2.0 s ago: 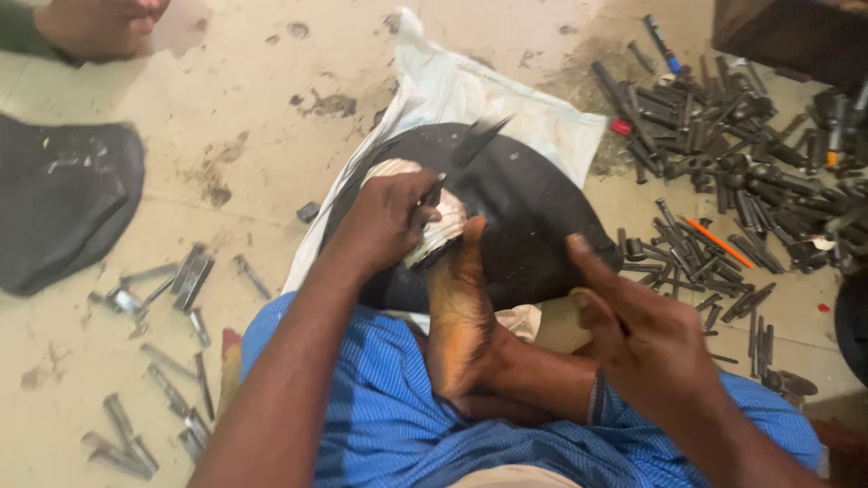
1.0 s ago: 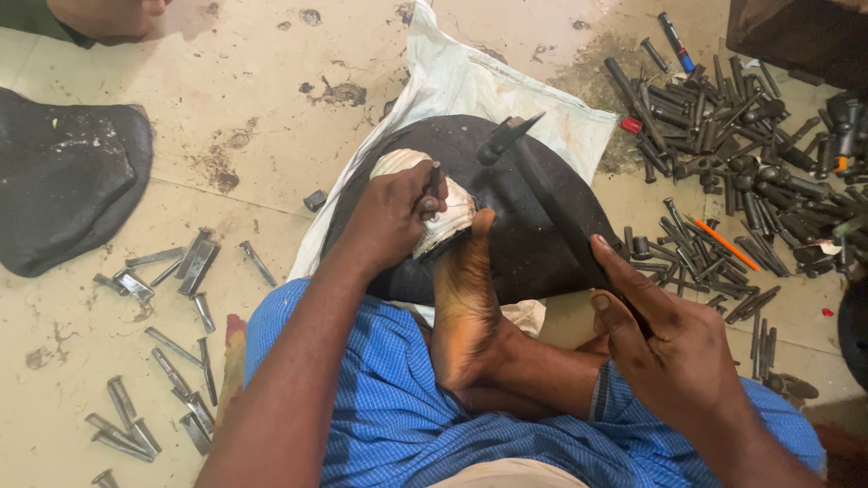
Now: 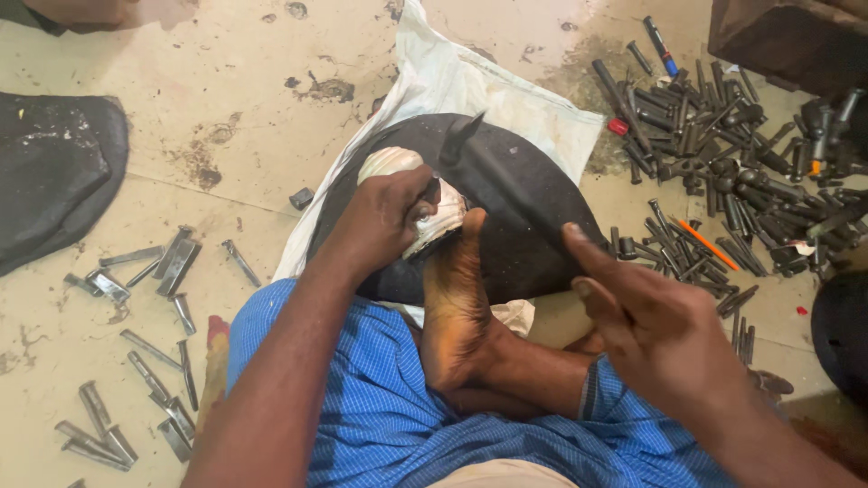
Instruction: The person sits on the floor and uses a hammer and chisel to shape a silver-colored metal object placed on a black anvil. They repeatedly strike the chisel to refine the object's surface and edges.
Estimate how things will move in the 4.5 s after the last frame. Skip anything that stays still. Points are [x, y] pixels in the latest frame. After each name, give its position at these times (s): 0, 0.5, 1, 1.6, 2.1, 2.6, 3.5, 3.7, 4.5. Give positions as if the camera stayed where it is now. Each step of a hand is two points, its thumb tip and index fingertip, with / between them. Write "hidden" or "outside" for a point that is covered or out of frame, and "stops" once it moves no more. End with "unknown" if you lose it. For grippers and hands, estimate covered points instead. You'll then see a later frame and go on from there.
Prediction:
dark-handled hammer: [522, 201] [516, 195] [548, 179] [505, 197] [502, 183] [571, 232] [510, 268] [487, 278] [550, 300]
slim steel chisel: [434, 190] [433, 185] [433, 184] [430, 184] [425, 178] [258, 194] [106, 355] [127, 353] [127, 353]
left hand: [431, 206]/[425, 188] [432, 205]/[426, 186] [433, 202]/[427, 178] [436, 199]/[421, 189] [432, 190]/[416, 182] [291, 175]/[291, 185] [117, 345]/[101, 351] [99, 342]/[71, 337] [180, 403]/[167, 382]
right hand: [579, 295]/[576, 233] [581, 291]/[581, 235] [591, 292]/[591, 232] [577, 287]/[577, 234] [573, 272]/[568, 216] [604, 295]/[598, 269] [455, 200]/[415, 170] [425, 191]/[387, 160] [582, 353]/[577, 338]

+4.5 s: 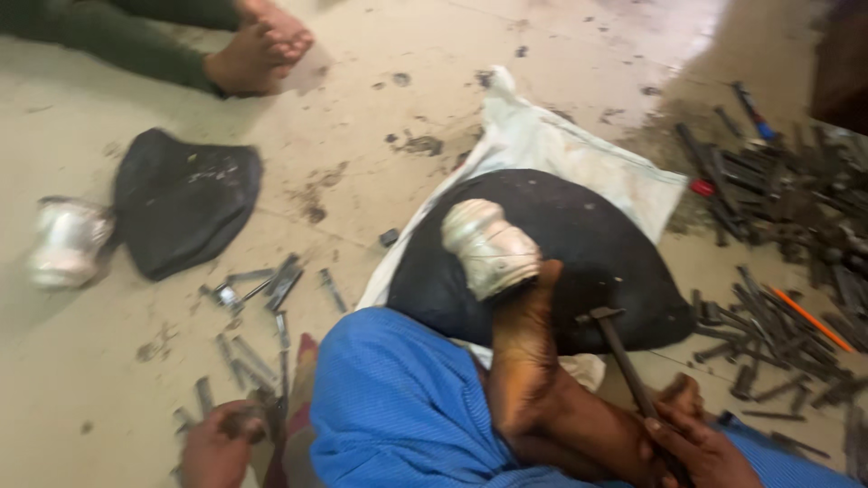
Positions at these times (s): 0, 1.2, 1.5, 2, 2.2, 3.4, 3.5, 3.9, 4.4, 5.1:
dark-handled hammer: [624, 363] [755, 193] [670, 216] [784, 192] [568, 256] [695, 219] [707, 199] [612, 242] [675, 227] [788, 198]
short steel punch chisel: [244, 423] [497, 251] [497, 248] [499, 243] [501, 243] [518, 231] [520, 232] [516, 232] [523, 231] [538, 232]
left hand: [264, 416]/[256, 394] [515, 257]/[505, 246] [513, 256]/[501, 245] [516, 251]/[503, 240] [520, 248]/[508, 236] [530, 241]/[515, 235] [532, 243]/[518, 234] [531, 245]/[513, 240] [534, 243]/[520, 235] [548, 242]/[528, 231]
right hand: [660, 427]/[653, 409] [712, 395]/[748, 277] [739, 383]/[745, 319] [796, 318]/[808, 237] [665, 367]/[656, 311] [748, 326]/[755, 272] [772, 315]/[771, 262] [691, 337]/[672, 289] [777, 280]/[776, 230] [790, 313]/[802, 258]

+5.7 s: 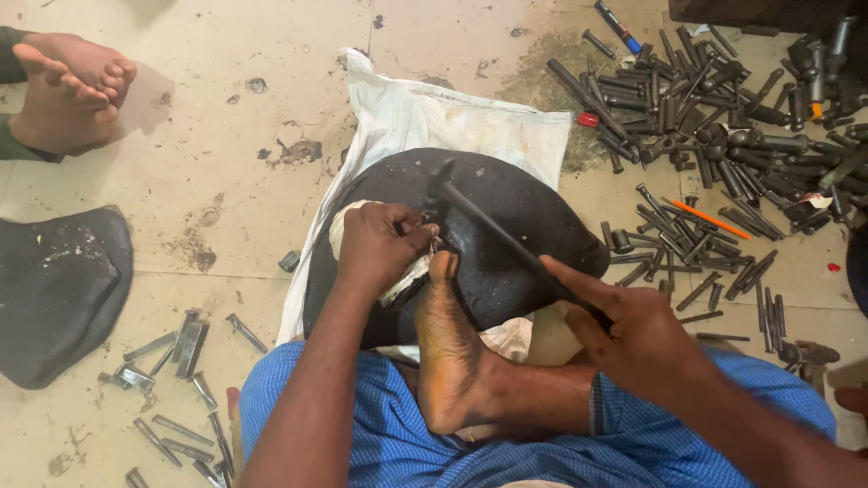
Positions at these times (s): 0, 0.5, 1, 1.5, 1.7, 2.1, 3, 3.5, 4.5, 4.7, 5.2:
dark-handled hammer: [505, 239] [542, 198] [619, 160] [561, 199] [692, 167] [586, 190] [516, 214] [475, 251] [505, 244] [506, 244] [581, 287]
short steel punch chisel: [426, 222] [377, 245] [387, 259] [381, 258] [380, 261] [382, 259] [386, 253] [398, 247] [422, 230] [426, 229] [339, 195]
left hand: [432, 228]/[417, 228] [392, 250]/[381, 251] [396, 267]/[384, 261] [392, 267]/[378, 263] [391, 269]/[380, 262] [391, 266]/[380, 263] [398, 263]/[382, 261] [409, 252]/[392, 250] [431, 243]/[411, 242] [434, 242]/[415, 237] [343, 194]/[342, 200]
right hand: [576, 310]/[565, 259] [588, 296]/[594, 248] [612, 340]/[622, 270] [621, 326]/[640, 260] [633, 336]/[642, 258] [635, 355]/[660, 296] [578, 333]/[581, 288] [545, 346]/[527, 284] [564, 332]/[554, 277] [565, 337]/[555, 280] [604, 357]/[604, 323]

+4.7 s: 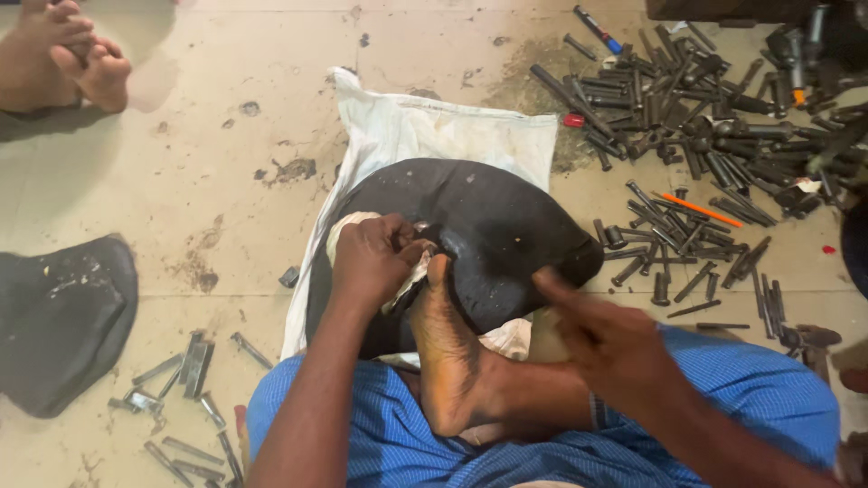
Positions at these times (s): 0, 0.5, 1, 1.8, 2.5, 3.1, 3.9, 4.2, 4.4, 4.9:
dark-handled hammer: [495, 241] [577, 281] [572, 272] [557, 260] [600, 248] [570, 258] [517, 287] [520, 286] [545, 280] [554, 287]
embossed silver vessel: [381, 251] [391, 254] [400, 244] stops
short steel punch chisel: [416, 232] [330, 204] [344, 177] [393, 260] [415, 266] [428, 272] [437, 274] [440, 271] [446, 261] [424, 263]
left hand: [424, 244]/[406, 241] [333, 204]/[333, 210] [348, 169]/[353, 174] [403, 267]/[391, 257] [426, 271]/[414, 259] [432, 272]/[425, 261] [441, 277]/[439, 259] [440, 278]/[440, 262] [442, 276]/[443, 257] [426, 268]/[421, 254]
right hand: [560, 330]/[546, 273] [604, 349]/[603, 315] [597, 341]/[599, 306] [594, 347]/[586, 307] [616, 361]/[598, 335] [603, 354]/[609, 313] [573, 362]/[566, 328] [576, 362]/[571, 331] [584, 367]/[579, 326] [586, 358]/[586, 321]

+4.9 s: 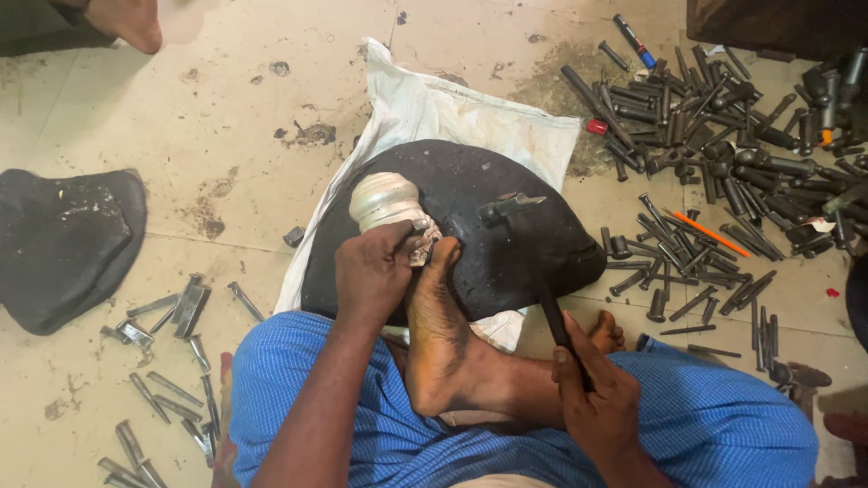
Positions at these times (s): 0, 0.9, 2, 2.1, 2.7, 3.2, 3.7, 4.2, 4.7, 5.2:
dark-handled hammer: [540, 278] [699, 264] [523, 211] [589, 237] [517, 238] [470, 263] [544, 265] [520, 251] [536, 293] [490, 266]
short steel punch chisel: [414, 233] [306, 229] [373, 249] [374, 250] [386, 247] [396, 245] [410, 241] [420, 243] [393, 243] [408, 243]
left hand: [415, 239]/[412, 224] [334, 244]/[325, 230] [379, 249]/[375, 241] [379, 249]/[375, 242] [387, 250]/[384, 239] [402, 250]/[398, 239] [409, 249]/[406, 235] [418, 247]/[417, 235] [402, 246]/[401, 234] [407, 250]/[401, 237]
right hand: [559, 353]/[565, 316] [627, 326]/[628, 298] [560, 325]/[566, 263] [547, 324]/[545, 264] [537, 330]/[536, 275] [528, 343]/[519, 303] [550, 342]/[549, 321] [551, 347]/[555, 301] [551, 367]/[557, 318] [514, 356]/[508, 295]

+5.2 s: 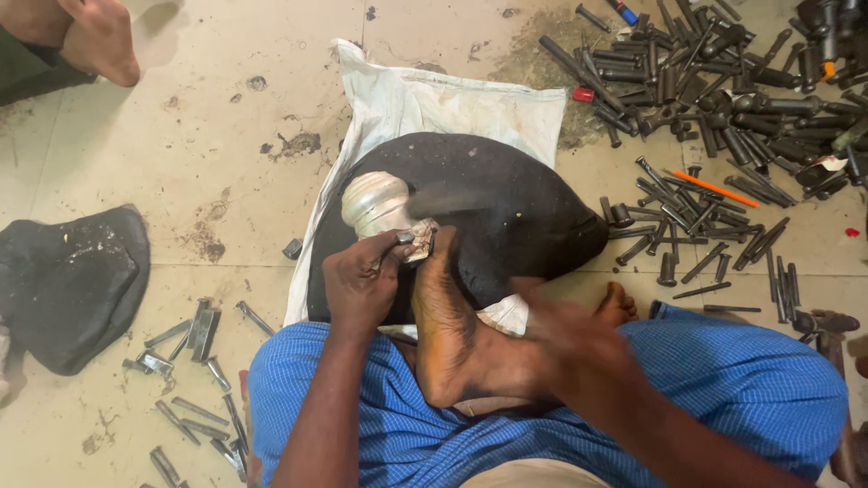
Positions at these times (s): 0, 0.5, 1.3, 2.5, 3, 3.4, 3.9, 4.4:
dark-handled hammer: [488, 251] [462, 257] [517, 231] [521, 265] [544, 282] [539, 273] [572, 277] [587, 275]
embossed silver vessel: [387, 216] [387, 216] [387, 216] [387, 216] [387, 216] [420, 192] stops
short steel punch chisel: [403, 239] [394, 241] [424, 233] [442, 232] [336, 242] [403, 208] [376, 200] [401, 211]
left hand: [402, 246]/[395, 233] [399, 248]/[392, 236] [426, 240]/[418, 227] [440, 246]/[433, 234] [348, 242]/[335, 238] [412, 214]/[400, 208] [385, 203]/[379, 201] [399, 219]/[396, 209]
right hand: [524, 339]/[510, 278] [521, 332]/[513, 315] [559, 332]/[549, 282] [546, 337]/[546, 296] [559, 350]/[561, 308] [556, 346]/[561, 303] [586, 358]/[593, 311] [602, 358]/[615, 313]

